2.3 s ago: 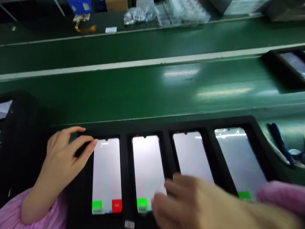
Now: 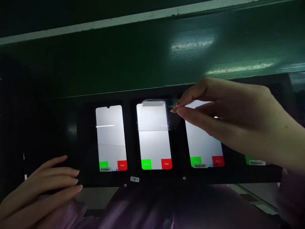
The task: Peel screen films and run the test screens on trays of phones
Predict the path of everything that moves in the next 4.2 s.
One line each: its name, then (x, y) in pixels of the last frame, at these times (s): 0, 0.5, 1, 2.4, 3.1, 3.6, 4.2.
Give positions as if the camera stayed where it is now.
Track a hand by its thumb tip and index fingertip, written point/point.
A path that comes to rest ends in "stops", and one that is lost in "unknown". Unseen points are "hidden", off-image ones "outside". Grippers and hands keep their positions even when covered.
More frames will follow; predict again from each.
clear screen film with barcode label: (156, 116) (151, 138) stops
clear screen film with barcode label: (111, 138) (80, 161) (117, 143) (112, 102) (108, 141) stops

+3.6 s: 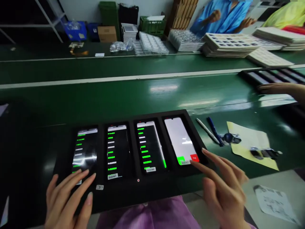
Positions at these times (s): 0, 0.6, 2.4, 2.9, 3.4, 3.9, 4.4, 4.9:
left hand: (86, 195)/(91, 177) (92, 166)/(94, 147) (105, 177)/(106, 158) (102, 193)/(111, 176) (73, 202)/(69, 181) (109, 188)/(109, 166) (108, 144)/(107, 134) (54, 172)/(56, 162)
right hand: (198, 168)/(187, 159) (187, 132)/(176, 124) unknown

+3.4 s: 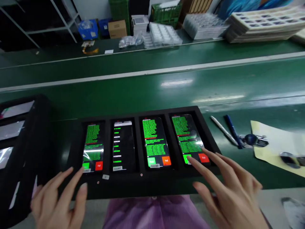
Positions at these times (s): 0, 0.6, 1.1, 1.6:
left hand: (84, 187)/(82, 168) (115, 179)/(115, 159) (115, 139)/(114, 130) (70, 160)/(72, 151)
right hand: (194, 178)/(186, 158) (169, 177)/(166, 156) (162, 141)/(161, 128) (209, 146)/(202, 132)

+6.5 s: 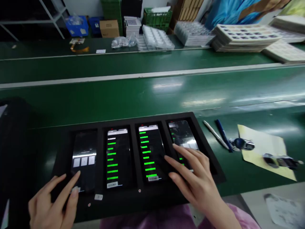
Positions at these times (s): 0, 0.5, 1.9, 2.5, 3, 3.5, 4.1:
right hand: (173, 166)/(167, 155) (165, 173)/(156, 162) (160, 174)/(155, 163) (161, 170)/(156, 164) (193, 166)/(182, 153) (207, 166)/(195, 156) (205, 165)/(195, 154)

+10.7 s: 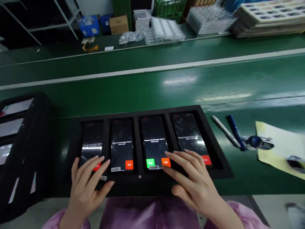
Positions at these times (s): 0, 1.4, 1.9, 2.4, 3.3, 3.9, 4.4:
left hand: (109, 175)/(109, 161) (79, 179)/(78, 169) (74, 187)/(71, 165) (92, 164)/(77, 142) (86, 169)/(74, 145) (86, 167)/(73, 144) (85, 167)/(72, 143)
right hand: (174, 188)/(164, 167) (145, 152)/(134, 149) (121, 141)/(121, 133) (124, 132)/(123, 125) (132, 130)/(131, 127) (131, 182)/(132, 168) (111, 181)/(117, 169)

